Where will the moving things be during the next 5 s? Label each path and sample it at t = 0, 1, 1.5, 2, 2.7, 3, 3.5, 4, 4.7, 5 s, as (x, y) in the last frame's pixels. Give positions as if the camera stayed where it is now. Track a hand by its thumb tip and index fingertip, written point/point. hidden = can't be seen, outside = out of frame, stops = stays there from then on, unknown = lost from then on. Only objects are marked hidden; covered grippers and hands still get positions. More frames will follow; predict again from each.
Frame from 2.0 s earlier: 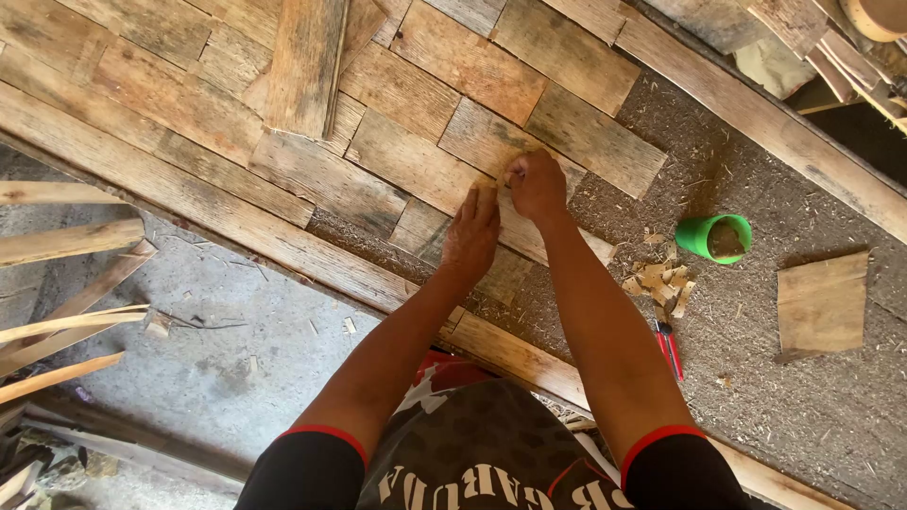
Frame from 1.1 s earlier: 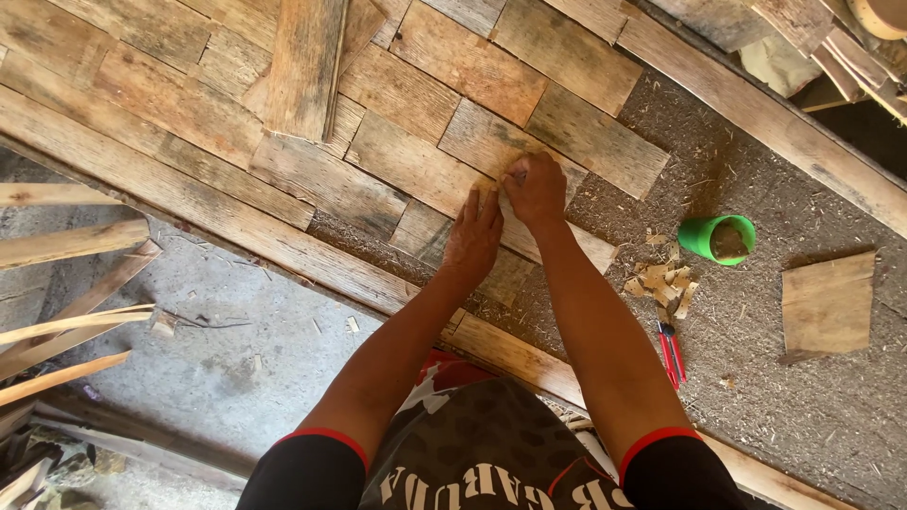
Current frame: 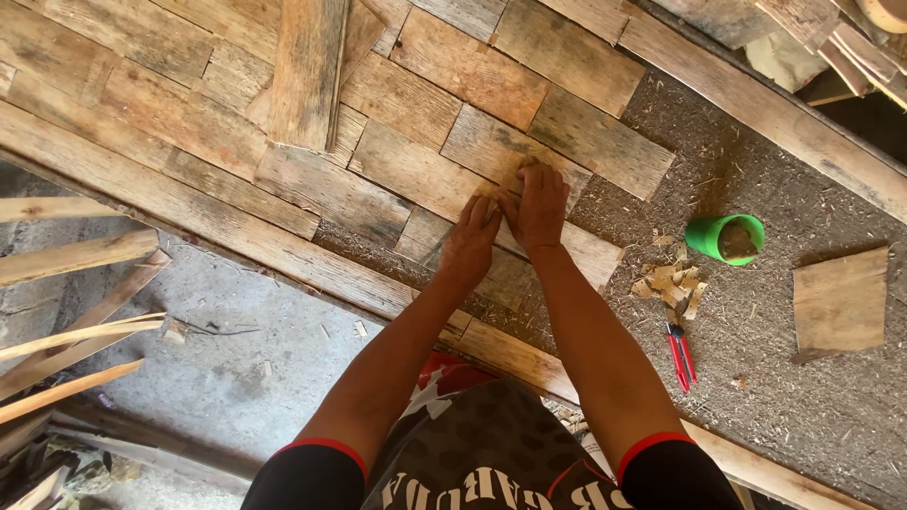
small strip of brown paper tape: (499, 195) (522, 203) stops
small strip of brown paper tape: hidden hidden hidden (683, 330) (704, 287) (715, 270) (712, 277) (724, 283) (706, 268) (704, 268)
left hand: (484, 238)/(497, 209) (501, 218)/(503, 190) (564, 270)/(566, 244) (673, 314)/(667, 323) (706, 285)/(700, 283) (712, 259)/(692, 252) (717, 264)/(662, 243) (718, 274)/(700, 237) (700, 263)/(696, 241) (698, 265)/(697, 239)
right hand: (497, 191)/(520, 174) (657, 302)/(677, 306) (661, 305)/(675, 302) (705, 337)/(709, 338) (717, 294)/(718, 290) (723, 278)/(738, 277) (723, 286)/(745, 285) (737, 289)/(761, 280) (715, 266)/(743, 265) (718, 265)/(726, 264)

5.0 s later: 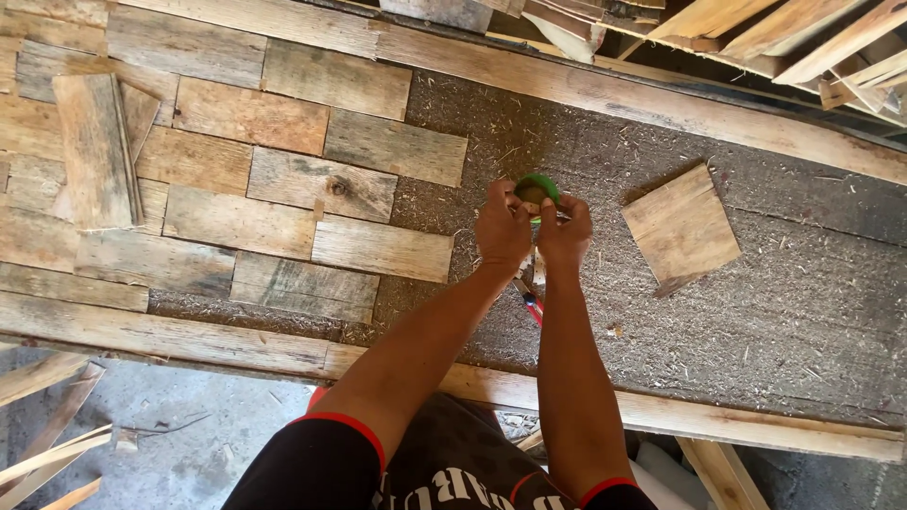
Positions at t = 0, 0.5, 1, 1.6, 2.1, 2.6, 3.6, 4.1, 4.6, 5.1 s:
small strip of brown paper tape: (534, 208) (499, 207) (391, 206) (304, 219) (305, 226) (308, 228) (300, 207) stops
left hand: (524, 207)/(509, 184) (492, 206)/(470, 190) (334, 245)/(325, 241) (280, 236)/(247, 209) (281, 230)/(254, 201) (281, 229)/(257, 198) (272, 233)/(256, 202) (268, 242)/(275, 200) stops
right hand: (548, 200)/(560, 197) (506, 205)/(505, 211) (375, 207)/(380, 203) (284, 209)/(287, 204) (282, 231)/(285, 225) (285, 231)/(289, 228) (278, 190)/(286, 194) (285, 193)/(293, 194) (283, 195)/(292, 194) (275, 182)/(285, 181)

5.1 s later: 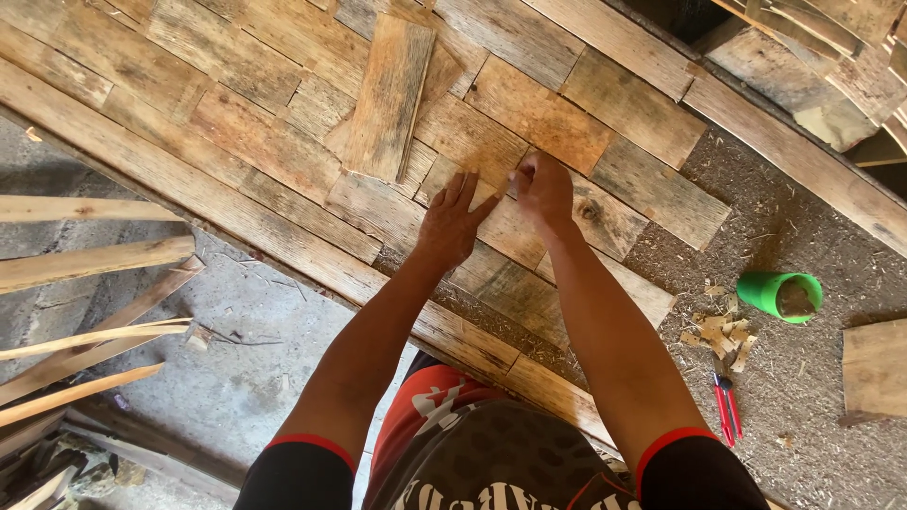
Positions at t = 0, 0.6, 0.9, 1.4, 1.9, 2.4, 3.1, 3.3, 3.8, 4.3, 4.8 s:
small strip of brown paper tape: hidden hidden hidden hidden hidden (710, 377) (775, 364) (785, 344) (770, 339) (796, 349) (788, 343)
left hand: (468, 222)/(499, 188) (473, 220)/(480, 179) (481, 221)/(483, 180) (485, 211)/(496, 178) (509, 223)/(507, 180) (641, 330)/(645, 310) (784, 360)/(781, 355) (786, 342)/(784, 333) (775, 328)/(718, 300) (793, 337)/(774, 300) (772, 335)/(760, 301)
right hand: (511, 174)/(520, 177) (499, 187)/(523, 174) (500, 211)/(523, 180) (601, 319)/(605, 319) (689, 361)/(686, 348) (710, 371)/(713, 367) (781, 366)/(779, 361) (787, 349)/(790, 344) (776, 341)/(793, 342) (810, 358)/(834, 353) (813, 351)/(834, 340)

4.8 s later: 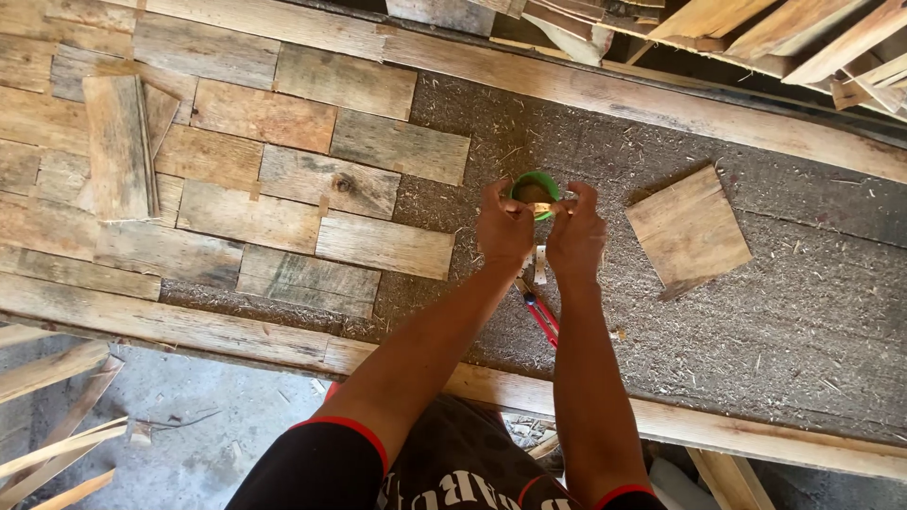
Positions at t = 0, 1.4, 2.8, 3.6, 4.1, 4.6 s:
small strip of brown paper tape: (541, 208) (432, 208) (275, 160) (280, 157) (268, 158) (255, 159)
left hand: (529, 208)/(504, 182) (420, 211)/(401, 200) (277, 194)/(250, 170) (281, 192)/(260, 165) (268, 192)/(253, 166) (248, 194)/(220, 156)
right hand: (559, 205)/(571, 186) (433, 204)/(436, 206) (265, 147)/(275, 143) (263, 137)/(266, 128) (245, 134)/(253, 123) (245, 163)/(234, 127)

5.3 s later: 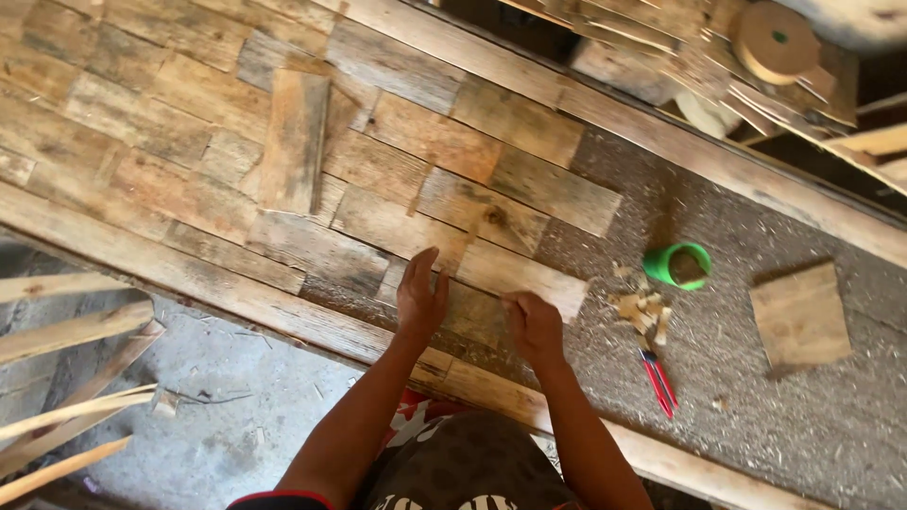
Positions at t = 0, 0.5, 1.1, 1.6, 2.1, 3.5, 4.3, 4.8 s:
small strip of brown paper tape: hidden hidden hidden (674, 338) (679, 346) (685, 288) stops
left hand: (444, 270)/(434, 249) (485, 320)/(484, 299) (508, 352)/(508, 332) (555, 364)/(556, 342) (686, 359)/(681, 342) (685, 289)/(680, 262) (679, 278)/(626, 261) (680, 287)/(661, 260)
right hand: (509, 302)/(508, 299) (646, 322)/(655, 320) (658, 328)/(668, 331) (668, 333)/(671, 333) (685, 343)/(682, 336) (688, 288)/(707, 285) (698, 294)/(717, 297) (702, 294)/(725, 293)

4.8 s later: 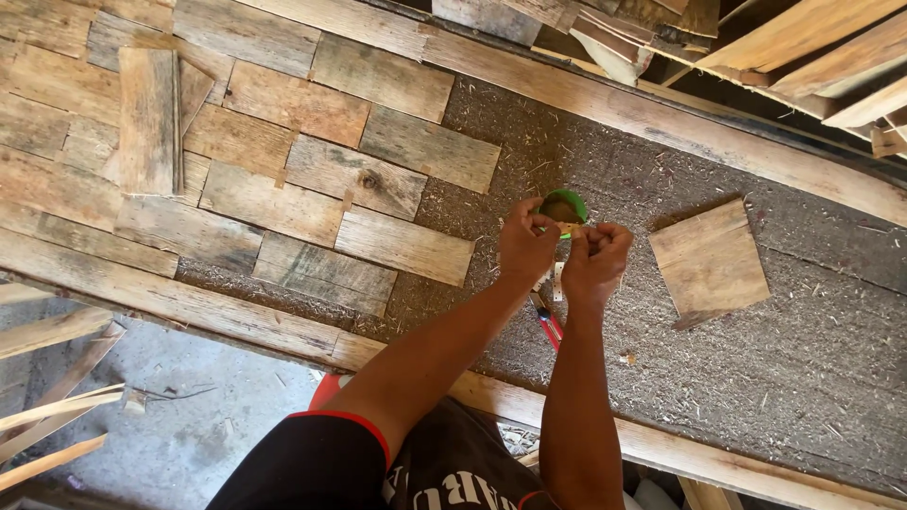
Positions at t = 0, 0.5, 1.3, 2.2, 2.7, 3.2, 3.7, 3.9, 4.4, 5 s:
small strip of brown paper tape: (565, 228) (561, 228) (515, 213) (362, 163) (358, 151) (360, 151) (359, 148) (357, 147) (358, 144) (364, 143)
left hand: (559, 227)/(541, 202) (550, 224)/(538, 199) (517, 214)/(501, 195) (355, 196)/(346, 177) (359, 199)/(356, 173) (366, 194)/(359, 159) (366, 190)/(359, 156) (367, 191)/(360, 158) (366, 195)/(361, 156) (289, 126)/(247, 101)
right hand: (577, 231)/(600, 227) (582, 220)/(606, 214) (518, 210)/(529, 205) (372, 150)/(381, 146) (369, 141)/(375, 139) (366, 142)/(373, 140) (372, 132)/(381, 129) (358, 135)/(377, 129) stops

